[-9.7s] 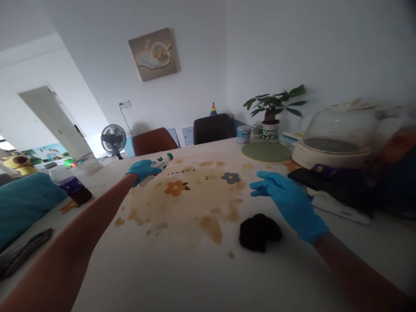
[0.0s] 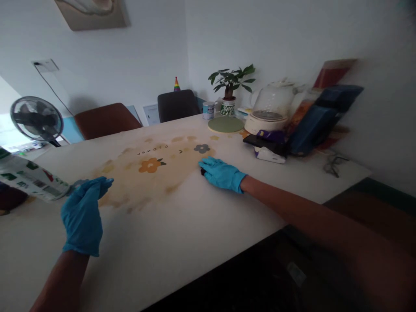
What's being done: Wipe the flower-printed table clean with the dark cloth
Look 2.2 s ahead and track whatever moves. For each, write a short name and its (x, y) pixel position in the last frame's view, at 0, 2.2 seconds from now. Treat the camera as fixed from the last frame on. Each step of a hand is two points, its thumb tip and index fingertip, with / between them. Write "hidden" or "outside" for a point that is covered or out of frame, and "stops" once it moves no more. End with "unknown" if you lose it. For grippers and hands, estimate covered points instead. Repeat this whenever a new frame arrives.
dark brown cloth: (204, 171) (119, 211)
left hand: (100, 185)/(103, 181) (18, 251)/(23, 243)
right hand: (204, 174)/(198, 164) (111, 219)/(107, 203)

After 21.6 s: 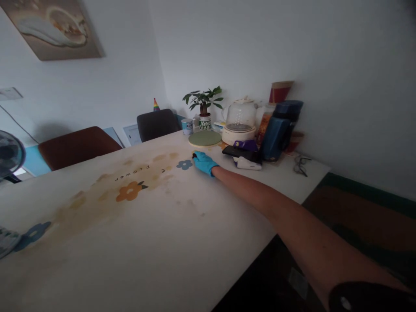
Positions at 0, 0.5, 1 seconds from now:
dark brown cloth: (194, 157) (165, 174) (112, 209)
right hand: (193, 158)/(190, 156) (166, 175)/(159, 173) (113, 210)/(104, 208)

